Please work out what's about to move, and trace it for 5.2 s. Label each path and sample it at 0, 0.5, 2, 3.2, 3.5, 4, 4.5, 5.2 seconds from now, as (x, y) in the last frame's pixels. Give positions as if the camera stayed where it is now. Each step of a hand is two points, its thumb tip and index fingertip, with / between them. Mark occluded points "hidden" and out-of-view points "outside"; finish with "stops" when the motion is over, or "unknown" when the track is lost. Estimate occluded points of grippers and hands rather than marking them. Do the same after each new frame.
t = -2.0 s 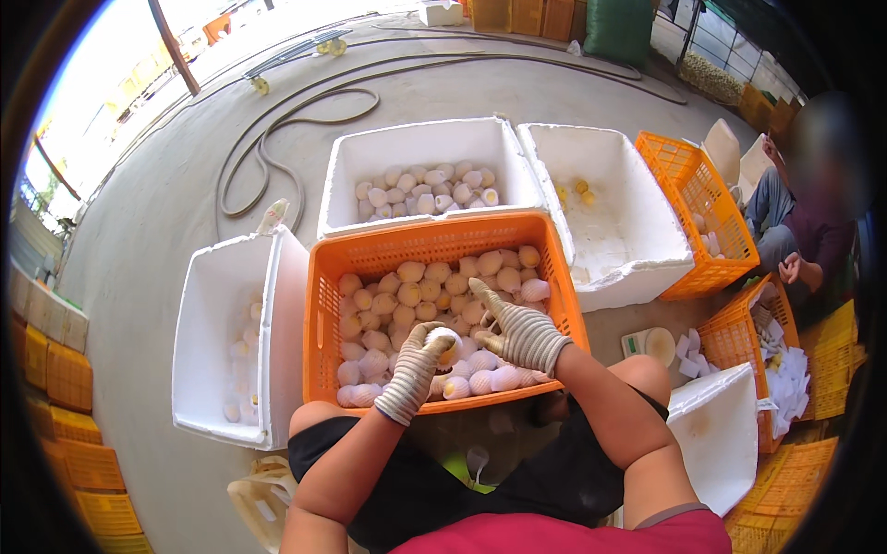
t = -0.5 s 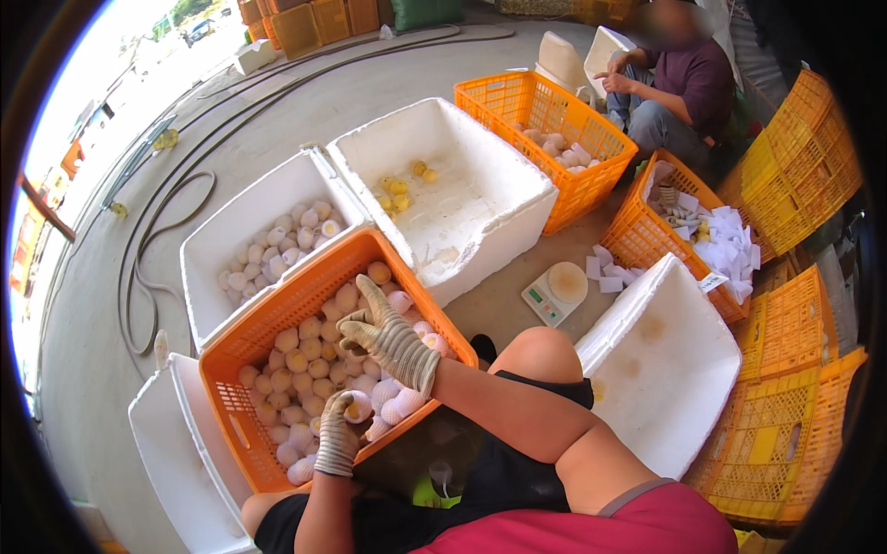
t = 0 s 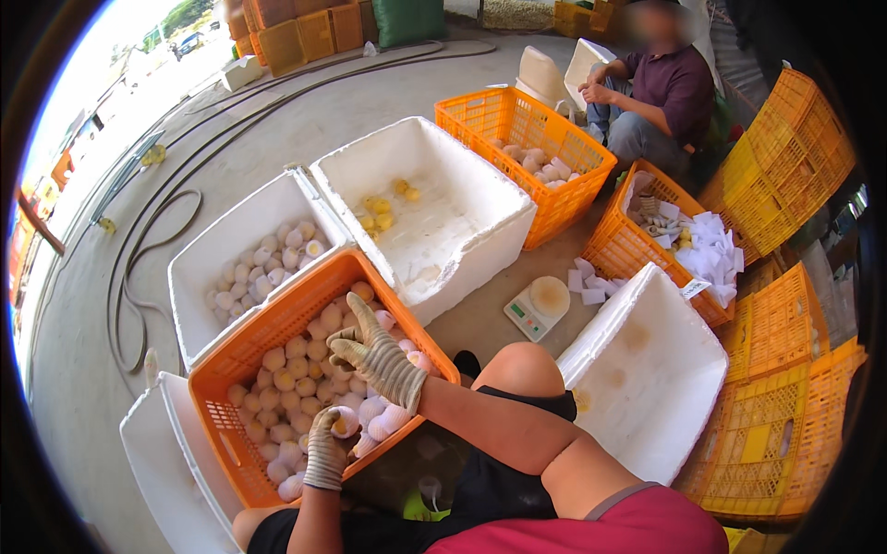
yellow fruit in white foam net: (342, 421) (341, 421) (341, 415) (335, 403) (348, 405) (335, 413) (310, 403) hidden
left hand: (330, 413)/(336, 409) (329, 412)/(334, 408) (330, 409)/(331, 399) (306, 397)/(333, 386) (315, 407)/(337, 400) (330, 432)/(331, 414) (297, 419)/(289, 408) (270, 416)/(272, 410)
right hand: (332, 344)/(350, 301) (389, 282)/(419, 253) (340, 377)/(333, 340) (336, 387)/(332, 376) (344, 378)/(336, 387) (337, 439)/(321, 389) (308, 387)/(309, 389) (356, 375)/(341, 354)

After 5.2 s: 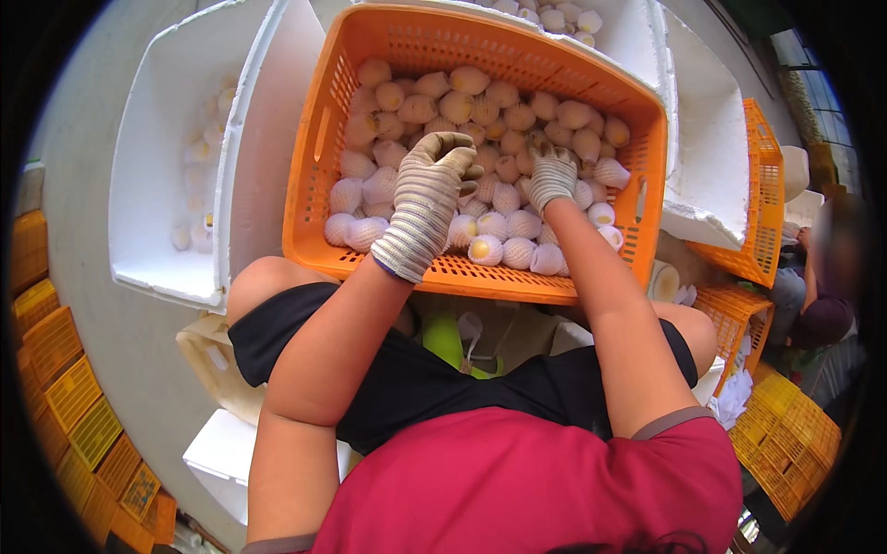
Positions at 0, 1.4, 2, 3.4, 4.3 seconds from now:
left hand: (467, 147)/(472, 140) (526, 229)/(524, 176) (505, 200)/(512, 168) (489, 190)/(504, 206) (482, 165)/(492, 181)
right hand: (524, 175)/(532, 145) (533, 190)/(536, 178) (533, 194)/(539, 189) (466, 241)/(504, 163) (538, 173)/(551, 147)

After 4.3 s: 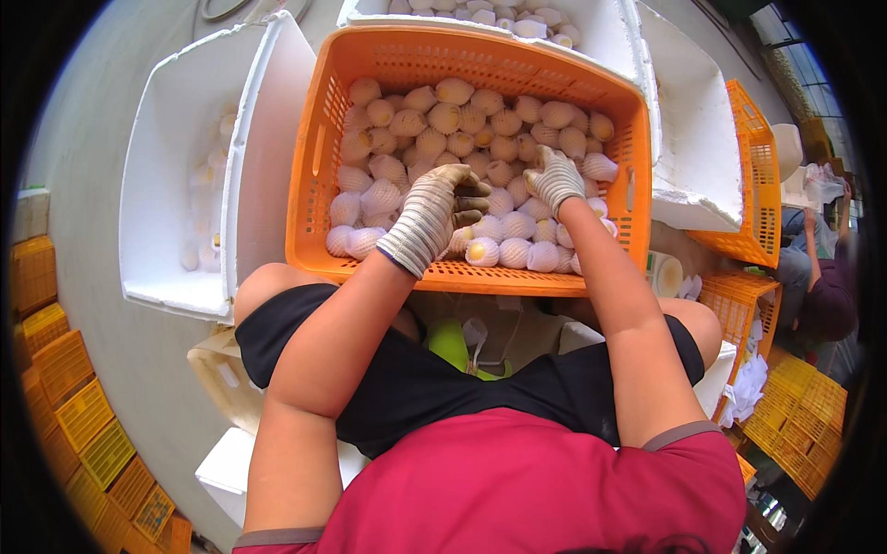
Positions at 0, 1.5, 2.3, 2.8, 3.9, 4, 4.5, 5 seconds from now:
yellow fruit in white foam net: (570, 192) (570, 192) (570, 192) (570, 192) (564, 192) (563, 191) (491, 182) (507, 199)
left hand: (469, 168)/(479, 182) (481, 171)/(490, 181) (472, 170)/(481, 184) (472, 163)/(485, 166) (453, 166)/(457, 161) (456, 167)/(460, 164) (498, 186)/(493, 168) (498, 215)/(507, 189)
right hand: (528, 174)/(539, 148) (492, 205)/(497, 191) (495, 191)/(500, 184) (493, 208)/(492, 174) (564, 199)/(572, 173) (557, 201)/(567, 172) (504, 201)/(499, 167) (527, 195)/(521, 187)

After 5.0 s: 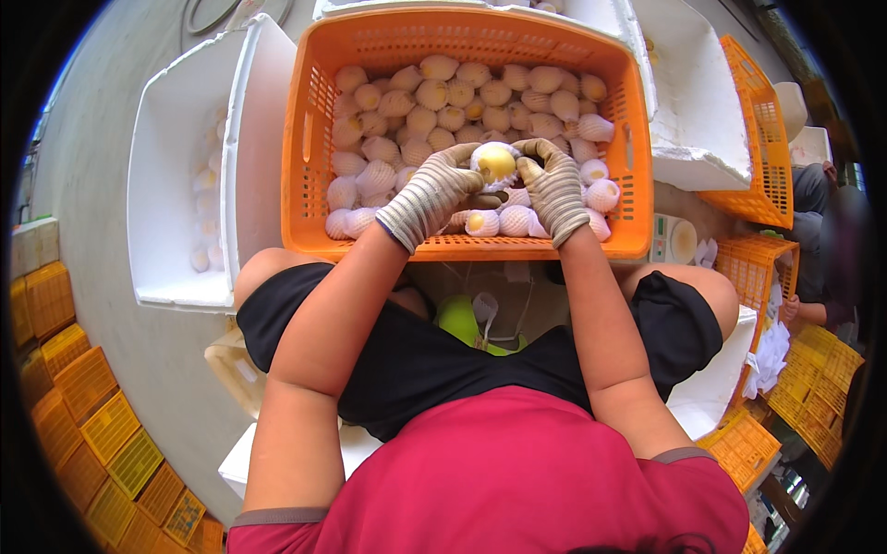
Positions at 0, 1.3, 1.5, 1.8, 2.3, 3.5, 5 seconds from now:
yellow fruit in white foam net: (495, 163) (477, 169) (503, 124) outside hidden hidden hidden
yellow fruit in white foam net: hidden hidden hidden hidden (540, 111) (489, 166) (484, 169)
left hand: (487, 180)/(497, 154) (468, 157)/(477, 165) (459, 131)/(455, 126) (458, 139)/(460, 136) (460, 139)/(461, 143) (487, 148)/(498, 165) (468, 144)/(491, 171)
right hand: (519, 159)/(512, 152) (501, 153)/(484, 145) (529, 98)/(500, 107) (577, 61)/(590, 50) (537, 121)/(543, 96) (512, 151)/(512, 136) (506, 164)/(507, 143)

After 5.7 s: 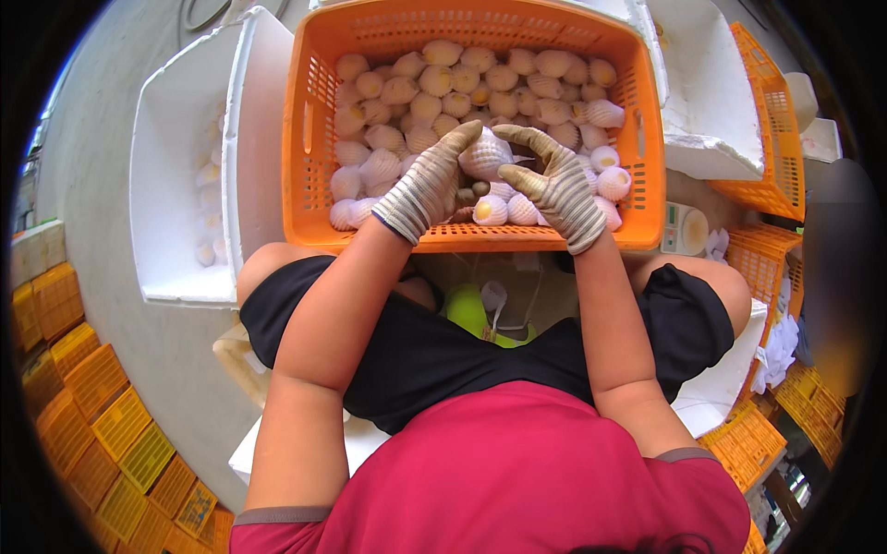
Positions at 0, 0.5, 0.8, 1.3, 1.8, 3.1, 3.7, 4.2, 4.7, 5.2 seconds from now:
yellow fruit in white foam net: (485, 154) (484, 154) (401, 87) (173, 188) hidden hidden hidden hidden hidden hidden
yellow fruit: hidden hidden hidden (419, 170) (422, 154) (478, 132) (480, 132) (495, 161) (711, 67) hidden
white foam net sleeve: hidden hidden hidden (420, 173) (423, 154) (482, 147) (485, 146) (479, 186) (486, 148) (520, 281)
left hand: (474, 118)/(492, 149) (475, 135)/(478, 140) (419, 73)/(394, 55) (286, 78)/(302, 74) (348, 74)/(353, 72) (468, 124)/(490, 119) (471, 127)/(491, 126) (484, 163)/(494, 165) (473, 127)/(483, 150) (434, 89)/(452, 105)
right hand: (498, 175)/(498, 135) (484, 161)/(484, 132) (436, 87)/(418, 87) (402, 131)/(400, 115) (429, 149)/(422, 136) (508, 126)/(502, 110) (506, 128)/(503, 109) (487, 183)/(479, 139) (614, 76)/(585, 67) (518, 273)/(508, 253)

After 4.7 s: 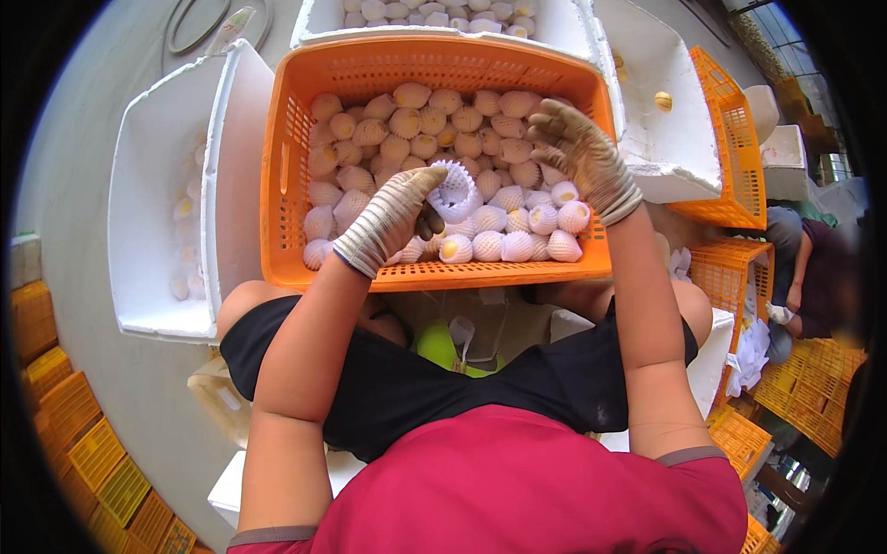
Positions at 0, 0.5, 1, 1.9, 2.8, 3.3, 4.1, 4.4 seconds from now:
white foam net sleeve: (452, 191) (486, 314) (460, 339) hidden hidden hidden hidden hidden
yellow fruit in white foam net: (456, 249) (456, 249) (456, 249) (448, 246) (476, 206) (475, 201) (456, 202) (460, 203)
left hand: (440, 171)/(449, 193) (405, 136)/(421, 151) (414, 141)/(426, 149) (425, 143)/(433, 148) (477, 203)/(483, 184) (471, 204)/(480, 186) (449, 176)/(465, 195) (450, 180)/(467, 204)
right hand: (572, 118)/(545, 109) (484, 307)/(474, 288) (468, 366)/(450, 317) (443, 256)/(455, 218) (493, 188)/(492, 183) (497, 177)/(491, 181) (473, 224)/(477, 206) (474, 227)/(484, 216)

